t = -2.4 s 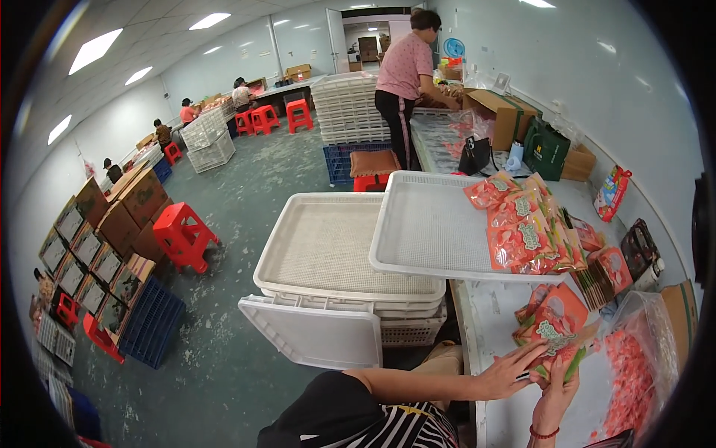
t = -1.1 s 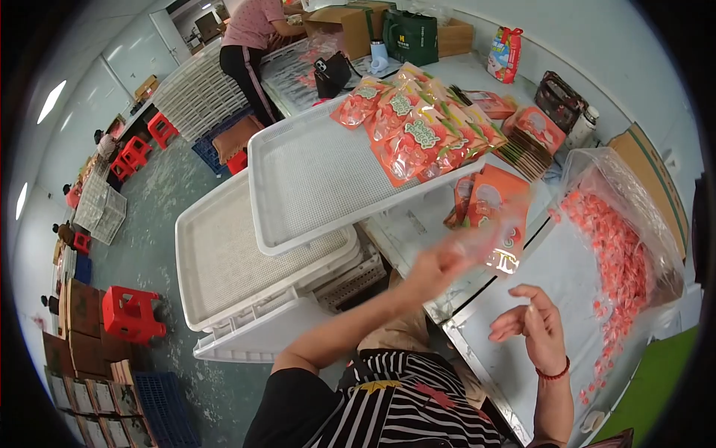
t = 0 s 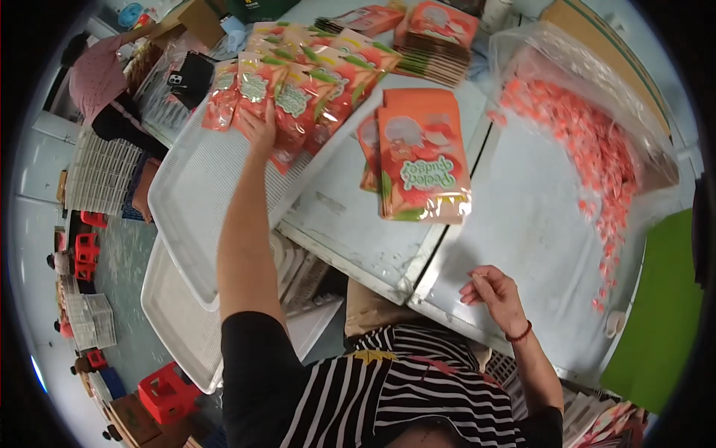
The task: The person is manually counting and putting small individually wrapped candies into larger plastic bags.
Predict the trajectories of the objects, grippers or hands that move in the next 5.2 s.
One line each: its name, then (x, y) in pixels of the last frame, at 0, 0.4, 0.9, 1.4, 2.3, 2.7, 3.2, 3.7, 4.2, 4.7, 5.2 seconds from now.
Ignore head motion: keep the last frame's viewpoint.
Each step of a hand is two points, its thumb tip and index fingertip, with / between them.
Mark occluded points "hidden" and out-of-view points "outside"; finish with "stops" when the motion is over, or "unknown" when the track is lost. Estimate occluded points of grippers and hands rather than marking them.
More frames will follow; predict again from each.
filled orange candy pouch: (255, 94) (257, 114) stops
orange Peeled Fudge pouch: (423, 162) (423, 162) (449, 182) (445, 177) (463, 207) (471, 219) (509, 254) (505, 289) (545, 291) (496, 260) (497, 254)
handful of wrapped red candies: hidden hidden hidden hidden hidden hidden hidden hidden hidden (588, 190) (537, 243)
left hand: (267, 115)/(252, 101) (424, 216)/(433, 191) (422, 211)/(424, 204) (421, 207)/(431, 191) (459, 222)/(460, 209) (488, 257)/(508, 240) (514, 294)/(534, 277) (502, 320)/(542, 281) (484, 305)/(520, 267) (449, 283)/(457, 228) (450, 272)/(458, 219)
right hand: (480, 282)/(471, 281) (478, 292)/(471, 289) (472, 301)/(466, 297) (450, 284)/(446, 281) (483, 230)/(482, 227) (502, 247)/(495, 249) (513, 237)/(501, 221) (492, 290)/(481, 255) (492, 298)/(481, 287) (571, 185)/(587, 175) (572, 240)/(573, 224)

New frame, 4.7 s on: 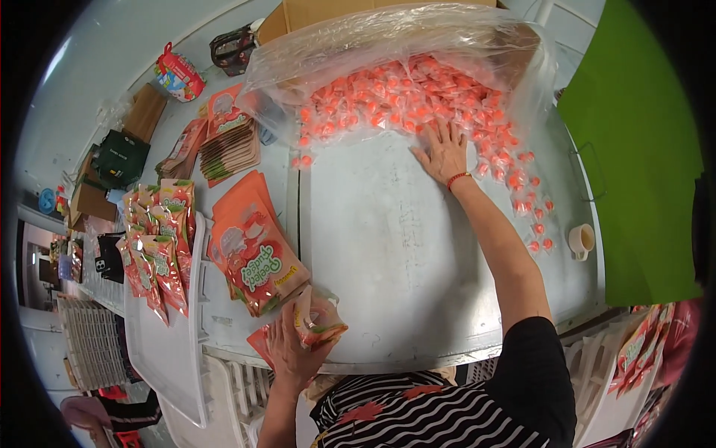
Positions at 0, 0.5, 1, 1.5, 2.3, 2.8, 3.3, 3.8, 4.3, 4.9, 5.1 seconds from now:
orange Peeled Fudge pouch: (299, 326) (295, 317) (286, 333) (283, 336) (286, 323) (282, 329) (281, 328) (279, 330) stops
handful of wrapped red candies: (443, 137) (412, 236) (407, 247) (407, 247) (354, 272) (338, 290) stops
handful of wrapped red candies: hidden hidden hidden hidden hidden (505, 167) (444, 206) (436, 209) (424, 209) (417, 222) (417, 222)
left hand: (334, 338)/(290, 300) (328, 329)/(284, 294) (315, 339)/(268, 308) (306, 340)/(263, 311) (312, 331)/(264, 301) (301, 335)/(256, 305) (301, 333)/(255, 304) (300, 335)/(253, 308) (294, 337)/(248, 311) stops
right hand: (417, 149)/(429, 125) (439, 210)/(432, 192) (472, 217)/(463, 202) (475, 199)/(479, 185) (333, 282)/(335, 260) (484, 167)/(496, 150) (523, 181)/(510, 172) (478, 205)/(463, 194) (439, 163)/(424, 156) (437, 171)/(413, 170) (463, 160)/(430, 156)

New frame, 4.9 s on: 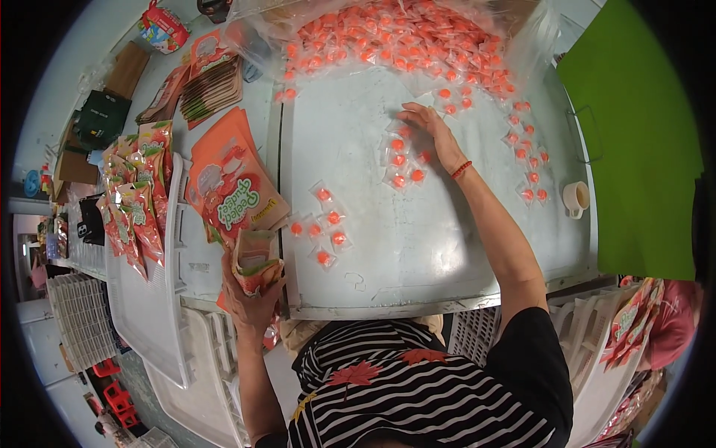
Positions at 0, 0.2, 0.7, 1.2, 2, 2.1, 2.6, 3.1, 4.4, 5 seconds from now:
orange Peeled Fudge pouch: (254, 272) (253, 272) (255, 263) (252, 272) (233, 289) (236, 290) (234, 292) (232, 295) (236, 287) (238, 280)
handful of wrapped red candies: (406, 157) (406, 157) (349, 197) (345, 220) (346, 204) (348, 210) (370, 190) (377, 192) (369, 188) (347, 212)
left hand: (274, 280)/(225, 250) (272, 280)/(224, 250) (277, 273)/(227, 242) (275, 280)/(225, 253) (257, 284)/(204, 264) (260, 285)/(207, 265) unknown
right hand: (430, 107)/(404, 107) (458, 98)/(423, 92) (328, 201)/(328, 178) (440, 82)/(442, 69) (363, 223)/(355, 193) (355, 238)/(346, 200) (373, 210)/(363, 192) (368, 248)/(362, 224) (356, 216)/(355, 177) (429, 90)/(444, 71)

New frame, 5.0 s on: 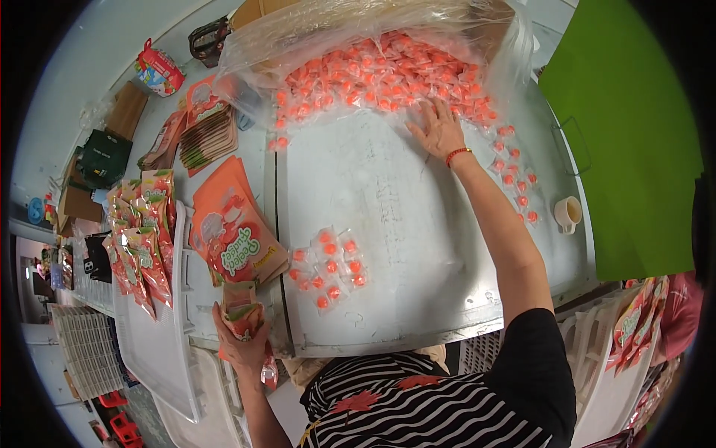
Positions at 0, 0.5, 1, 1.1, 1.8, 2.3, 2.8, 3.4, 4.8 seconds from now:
orange Peeled Fudge pouch: (243, 323) (241, 321) (240, 319) (241, 318) (243, 318) (242, 320) (253, 327) (281, 295) (268, 278)
handful of wrapped red candies: (434, 114) (425, 162) (425, 162) (425, 162) (425, 165) (421, 163) (389, 210) (324, 257) hidden
left hand: (260, 324)/(212, 304) (259, 324)/(212, 302) (258, 322)/(211, 300) (258, 322)/(211, 300) (260, 321)/(212, 299) (260, 323)/(212, 303) (280, 330)/(225, 306) (324, 294)/(274, 265) (308, 291)/(248, 264)
right hand: (411, 128)/(424, 106) (433, 116)/(428, 107) (417, 132)/(413, 124) (436, 129)/(427, 126) (454, 171)/(459, 164) (453, 170)/(461, 153) (375, 216)/(380, 209) (310, 251)/(312, 251) (345, 239)/(346, 221)

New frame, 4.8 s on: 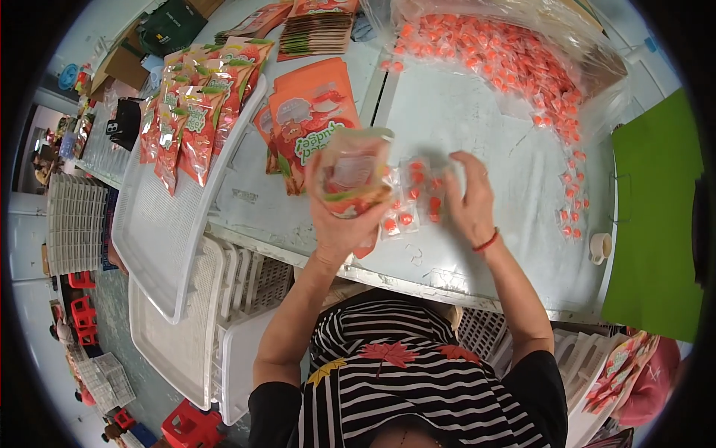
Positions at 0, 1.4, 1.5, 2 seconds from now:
handful of wrapped red candies: (394, 213) (411, 148) (419, 144) (413, 163)
left hand: (388, 207)/(332, 157) (389, 207)/(364, 155) (390, 206)/(363, 153) (398, 208)/(375, 155)
right hand: (451, 170)/(454, 156) (397, 150)/(402, 137) (408, 146)/(412, 134) (413, 136)/(411, 134)

